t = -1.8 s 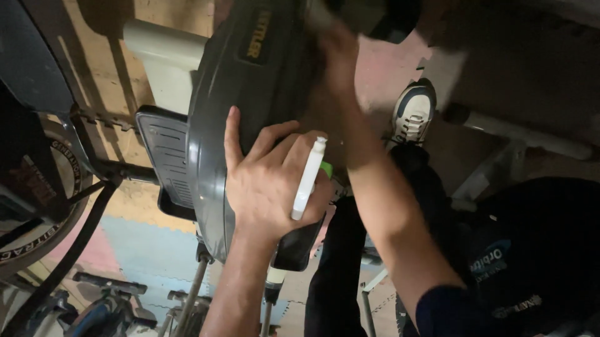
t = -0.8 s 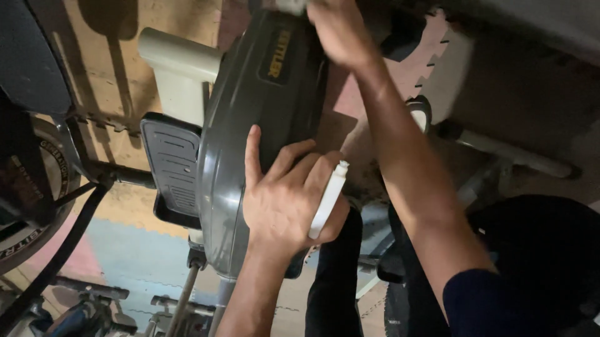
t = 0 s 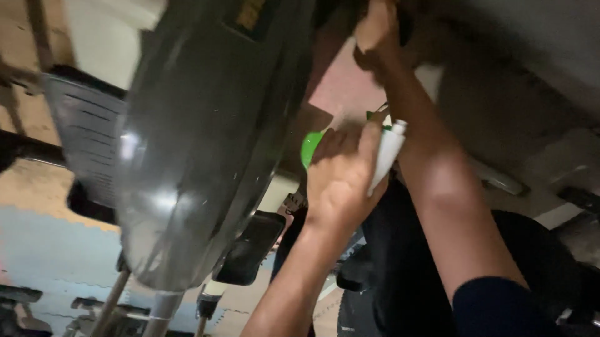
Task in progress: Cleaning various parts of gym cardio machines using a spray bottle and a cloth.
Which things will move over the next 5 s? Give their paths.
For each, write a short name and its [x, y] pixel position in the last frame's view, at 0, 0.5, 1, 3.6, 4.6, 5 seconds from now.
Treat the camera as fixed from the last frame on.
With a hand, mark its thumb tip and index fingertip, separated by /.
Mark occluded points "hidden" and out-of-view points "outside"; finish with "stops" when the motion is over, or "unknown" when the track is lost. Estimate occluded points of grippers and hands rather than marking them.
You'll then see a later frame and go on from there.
green spray bottle with white trigger head: [352, 150] [335, 149] [334, 140] [329, 184] [213, 335] [196, 335]
brownish cleaning cloth: hidden hidden [381, 34] hidden hidden [249, 198]
left hand: [380, 171]/[374, 115] [367, 162]/[356, 117] [367, 156]/[354, 111] [339, 182]/[321, 147] [222, 319]/[223, 283] [207, 314]/[216, 279]

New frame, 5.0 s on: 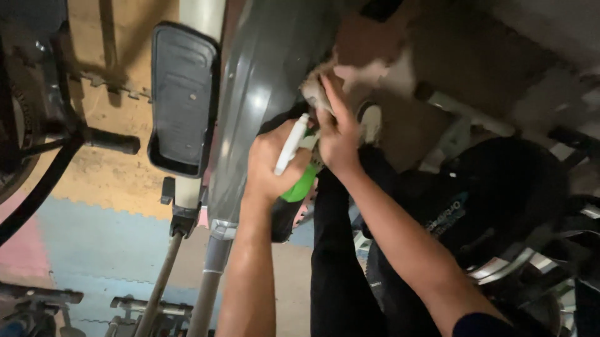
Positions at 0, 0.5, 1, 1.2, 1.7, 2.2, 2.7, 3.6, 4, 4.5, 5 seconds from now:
green spray bottle with white trigger head: [296, 168] [305, 166] [295, 168] [293, 172] [309, 166] [334, 129] [336, 131] [337, 157] [328, 176] [320, 182] [302, 213]
brownish cleaning cloth: [317, 89] outside [330, 12] [327, 25] [320, 56] hidden hidden hidden [304, 84] [309, 114] [301, 101]
left hand: [303, 151]/[305, 131] [309, 144]/[315, 123] [304, 147]/[310, 131] [304, 149]/[309, 132] [309, 150]/[318, 131] [340, 122]/[336, 101] [341, 126]/[335, 104] [345, 153]/[334, 127] [332, 170]/[323, 144] [325, 177]/[316, 153] [308, 207]/[297, 184]
right hand: [321, 106]/[327, 76] outside [341, 22]/[348, 6] [333, 12]/[326, 13] [322, 69]/[325, 45] [319, 19]/[313, 10] [329, 17]/[328, 5] [321, 62]/[329, 50] [302, 95]/[302, 82] [306, 126]/[303, 113] [305, 106]/[303, 106]

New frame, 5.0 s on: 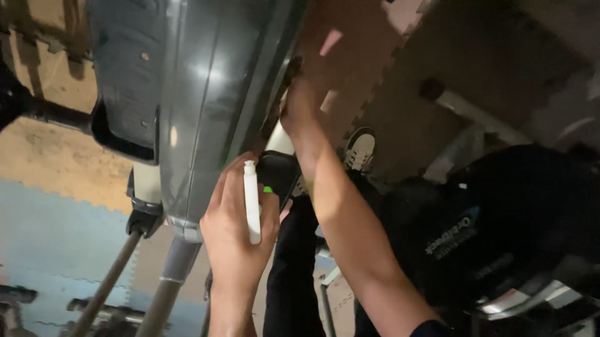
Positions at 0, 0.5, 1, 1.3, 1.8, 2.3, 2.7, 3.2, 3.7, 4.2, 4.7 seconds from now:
green spray bottle with white trigger head: [255, 200] [201, 269] [194, 283] [216, 272] [244, 225] [285, 175] [293, 161] [300, 168] [284, 222] outside outside
brownish cleaning cloth: [291, 75] [224, 38] [229, 104] [249, 120] [272, 138] hidden hidden hidden hidden [323, 130] [422, 243]
left hand: [266, 192]/[250, 155] [216, 260]/[188, 225] [210, 272]/[178, 240] [229, 263]/[206, 228] [257, 218]/[241, 182] [297, 170]/[285, 138] [305, 155]/[293, 128] [313, 168]/[310, 135] [292, 218]/[285, 183] outside unknown
right hand: [294, 80]/[293, 83] [241, 50]/[236, 10] [254, 107]/[249, 83] [292, 30]/[302, 17] [280, 123]/[278, 124] [291, 87]/[288, 75] [286, 85]/[283, 79] [294, 74]/[292, 74] [291, 85]/[291, 91] [345, 146]/[330, 122] [470, 257]/[432, 212]

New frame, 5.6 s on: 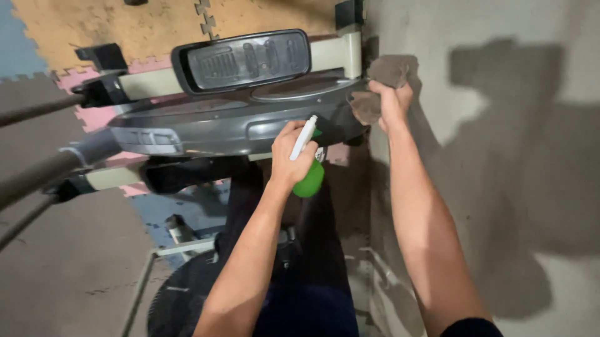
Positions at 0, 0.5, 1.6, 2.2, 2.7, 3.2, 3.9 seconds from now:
green spray bottle with white trigger head: [307, 164] [337, 147] [330, 149] [332, 146] [327, 150] [323, 157] [334, 174]
brownish cleaning cloth: [380, 87] [358, 58] [343, 68] [368, 69] [358, 79] [358, 89] [384, 96]
left hand: [310, 144]/[312, 131] [341, 127]/[324, 88] [337, 124]/[330, 96] [340, 125]/[333, 95] [337, 125]/[330, 96] [336, 132]/[331, 103] [347, 165]/[340, 128]
right hand: [373, 81]/[382, 66] [362, 56]/[355, 59] [344, 58]/[341, 58] [374, 64]/[359, 71] [376, 74]/[359, 77] [378, 90]/[366, 86] [380, 100]/[381, 96]

